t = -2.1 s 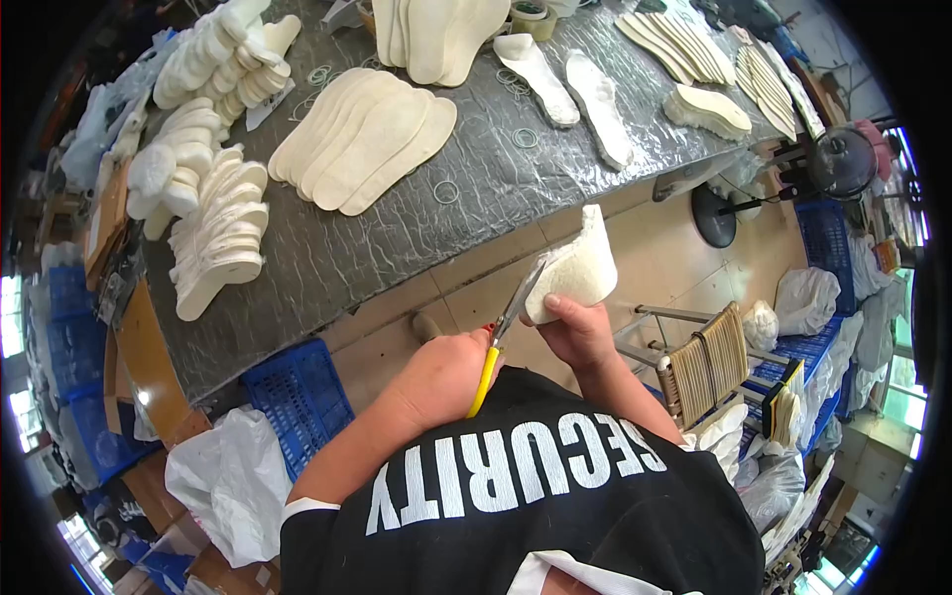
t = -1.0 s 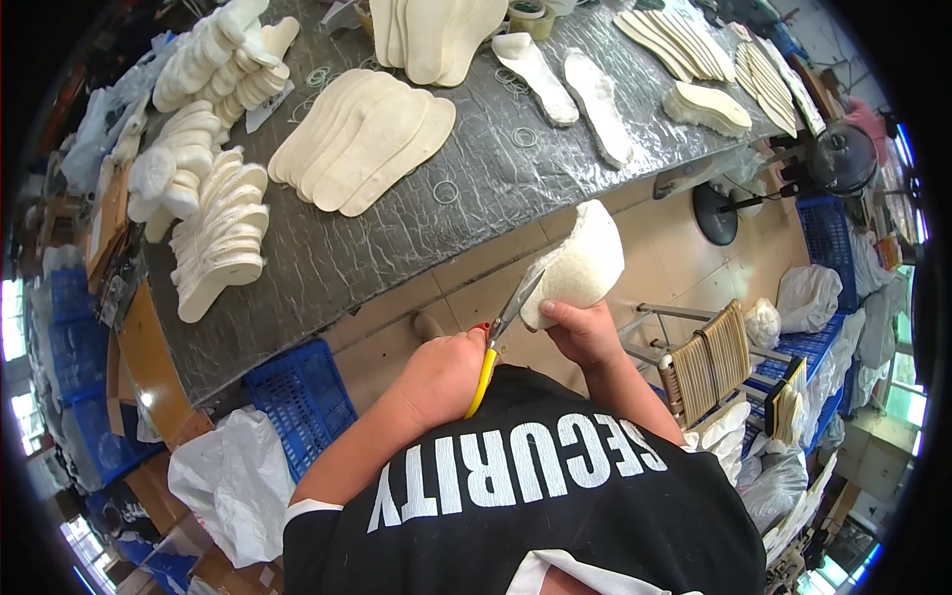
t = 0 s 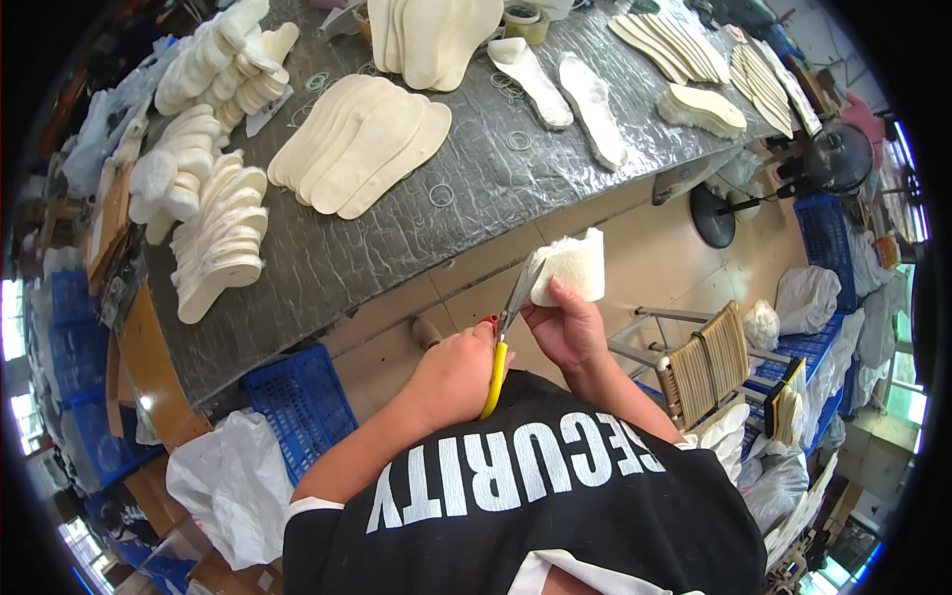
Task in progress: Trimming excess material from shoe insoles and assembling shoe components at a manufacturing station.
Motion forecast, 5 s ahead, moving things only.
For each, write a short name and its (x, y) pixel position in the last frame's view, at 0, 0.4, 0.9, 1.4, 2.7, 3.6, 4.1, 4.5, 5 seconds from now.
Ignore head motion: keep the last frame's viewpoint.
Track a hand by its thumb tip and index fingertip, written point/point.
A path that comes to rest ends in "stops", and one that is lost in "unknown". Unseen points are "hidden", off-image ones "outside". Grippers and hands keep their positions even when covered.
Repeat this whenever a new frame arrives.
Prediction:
red and yellow handled scissors: (503, 327) (504, 328) (510, 329) (511, 329) (523, 324) (508, 301) (404, 282) (364, 263) (381, 219)
fur-lined cream insole: (571, 268) (574, 271) (578, 271) (579, 273) (575, 273) (612, 279) (543, 260) (487, 222) (619, 177)
left hand: (509, 357)/(486, 341) (508, 358)/(489, 345) (515, 360)/(497, 355) (512, 361)/(497, 359) (521, 355)/(507, 331) (531, 319)/(519, 328) (441, 308)/(423, 294) (396, 285)/(382, 275) (402, 237)/(397, 245)
right hand: (555, 282)/(551, 253) (551, 291)/(546, 259) (553, 292)/(547, 260) (551, 294)/(549, 260) (570, 276)/(555, 262) (576, 291)/(581, 260) (569, 256)/(553, 240) (527, 208)/(521, 196) (637, 166)/(635, 157)

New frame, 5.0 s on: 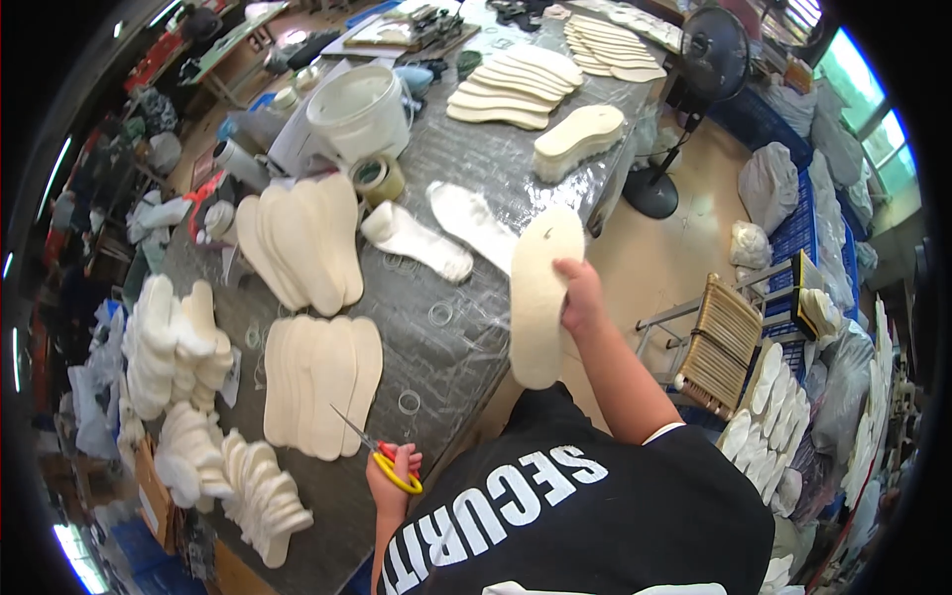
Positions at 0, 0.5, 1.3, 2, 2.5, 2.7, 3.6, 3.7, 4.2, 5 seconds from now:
red and yellow handled scissors: (375, 448) (482, 206) (518, 166) (527, 173) (427, 408) (416, 459) (367, 467) stops
fur-lined cream insole: (540, 295) (557, 141) (585, 119) (581, 135) stops
white fur insole liner: (473, 223) (473, 223) (473, 223) (473, 223) (473, 223) (480, 236) (489, 276) (487, 278) (475, 292) (462, 304)
left hand: (400, 446)/(400, 453) (491, 219)/(499, 218) (515, 163)/(509, 163) (532, 170)/(525, 171) (449, 417)/(429, 423) (426, 474)/(405, 477) (491, 374)/(487, 361) (485, 378)/(482, 365) (460, 386)/(458, 380) (345, 407)/(313, 400)
right hand: (551, 263)/(545, 250) (573, 127)/(558, 117) (617, 114)/(624, 113) (623, 125)/(619, 114) (531, 258)/(524, 245) (515, 271)/(515, 256) (500, 329)/(504, 316) (509, 293)/(512, 286) (650, 305)/(633, 281) (567, 240)/(566, 234)

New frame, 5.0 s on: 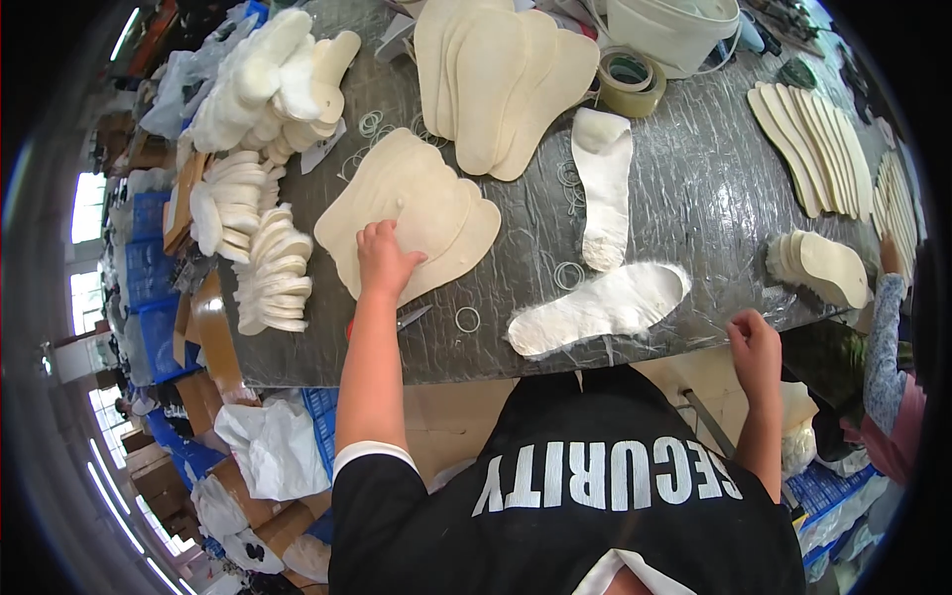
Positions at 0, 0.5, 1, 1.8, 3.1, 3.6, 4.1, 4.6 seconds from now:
white fur insole liner: (599, 308) (599, 308) (599, 308) (651, 286) (624, 296) (619, 296) (639, 306) (640, 278)
flat beige insole board: (424, 226) (433, 253) (277, 261) (611, 327) (618, 304) (612, 301) (626, 300) (634, 299)
left hand: (416, 254)/(391, 225) (415, 261)/(408, 240) (297, 297)/(291, 262) (555, 382)/(555, 320) (583, 300)/(571, 284) (577, 306)/(562, 280) (574, 346)/(571, 287) (573, 345)/(575, 288)
right hand: (730, 330)/(734, 325) (486, 248)/(483, 238) (442, 277)/(451, 223) (679, 286)/(670, 267) (613, 354)/(619, 335) (653, 336)/(659, 327) (660, 316)/(655, 293) (657, 316)/(652, 293)

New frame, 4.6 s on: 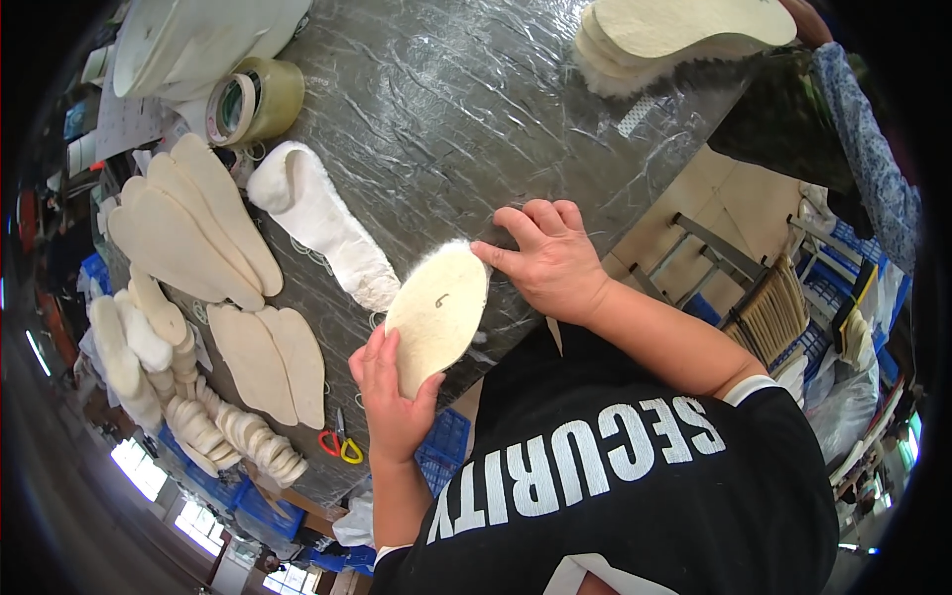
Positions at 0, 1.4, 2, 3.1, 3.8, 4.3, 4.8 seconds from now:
white fur insole liner: (454, 250) (402, 322) (392, 319) (372, 368) (359, 381) stops
flat beige insole board: (431, 320) (444, 336) (440, 326) (420, 365) (421, 355) (428, 353) (418, 363)
left hand: (440, 375)/(394, 332) (412, 399)/(392, 380) (405, 373)/(395, 370) (398, 375)/(402, 376) (380, 373)/(394, 365) (380, 375)/(394, 367) (390, 391)/(397, 375)
right hand: (513, 264)/(482, 252) (522, 322)/(451, 266) (501, 338)/(450, 269) (423, 378)/(414, 364) (411, 347)/(412, 337) (417, 345)/(416, 334) (425, 354)/(415, 346)

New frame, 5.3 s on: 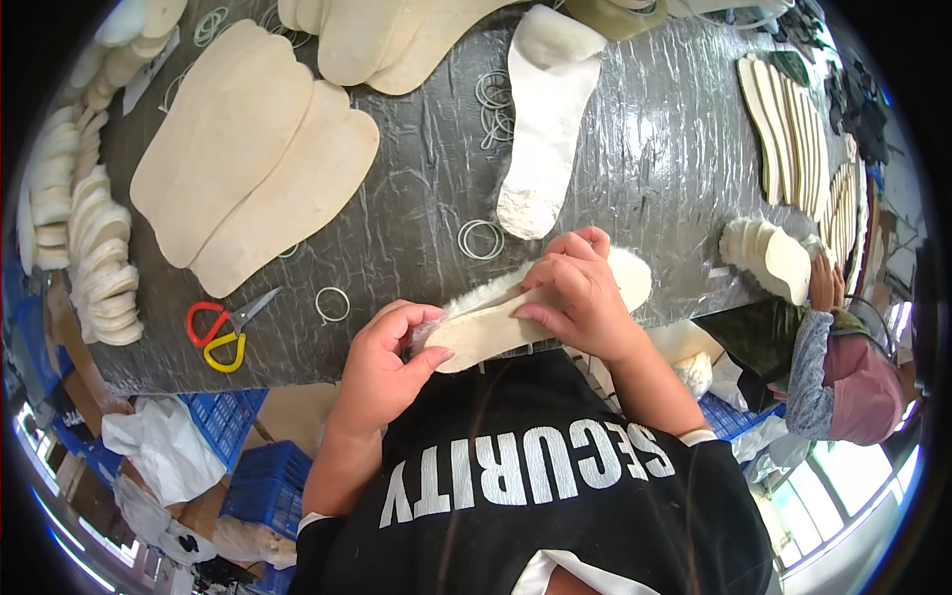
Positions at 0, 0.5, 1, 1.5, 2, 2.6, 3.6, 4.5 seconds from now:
white fur insole liner: (503, 286) (493, 286) (492, 292) (506, 282) (522, 278) (550, 296) (554, 309) (567, 316)
flat beige insole board: (521, 315) (514, 310) (515, 318) (514, 314) (514, 294) (541, 272) (547, 282) (551, 282)
left hand: (442, 355)/(438, 318) (429, 351)/(426, 327) (464, 324)/(455, 305) (453, 308)/(444, 305) (452, 329)/(454, 272) (503, 319)/(518, 279) (535, 297)/(533, 297) (554, 321)/(561, 300)
right hand: (520, 316)/(531, 286) (513, 301)/(520, 267) (514, 299)/(527, 285) (533, 280)/(543, 277) (575, 329)/(550, 274) (592, 326)/(579, 272) (578, 309)/(584, 286) (577, 321)/(584, 288)

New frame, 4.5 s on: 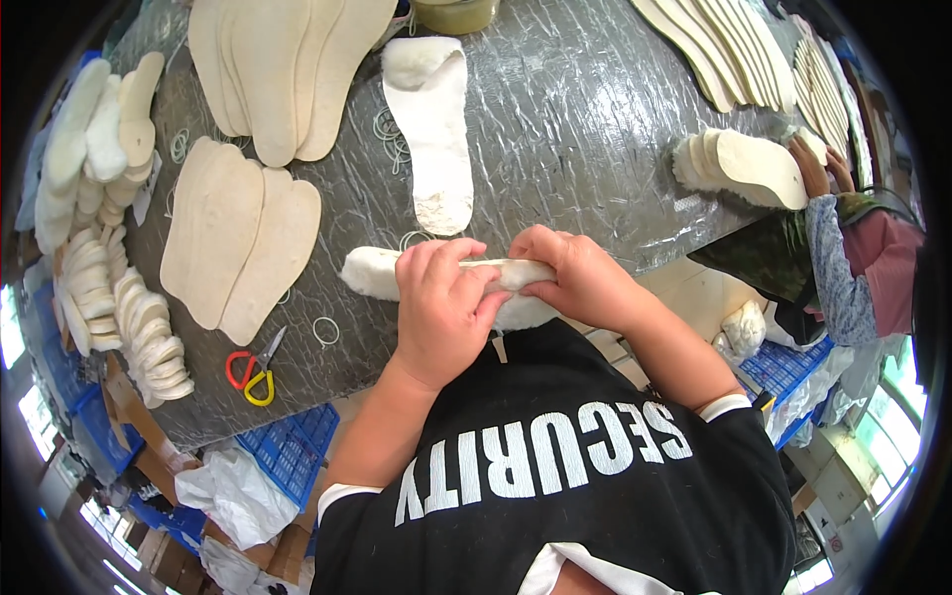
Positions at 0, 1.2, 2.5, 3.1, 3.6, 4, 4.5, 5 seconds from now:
white fur insole liner: (509, 290) (513, 286) (535, 305) (544, 284) (532, 304) (575, 292) (580, 300) (613, 351)
flat beige insole board: (483, 263) (481, 264) (524, 282) (531, 257) (528, 282) (557, 264) (581, 277) (611, 323)
left hand: (499, 297)/(489, 276) (492, 308)/(499, 301) (502, 303)/(501, 283) (524, 302)/(528, 281) (473, 291)/(465, 274) (533, 315)/(534, 298) (482, 326)/(465, 261) (541, 392)/(520, 342)
right hand: (527, 292)/(519, 259) (541, 290)/(542, 259) (587, 296)/(581, 281) (592, 292)/(594, 272) (586, 348)/(577, 278) (618, 283)/(622, 229) (682, 257)/(679, 221) (742, 270)/(726, 250)

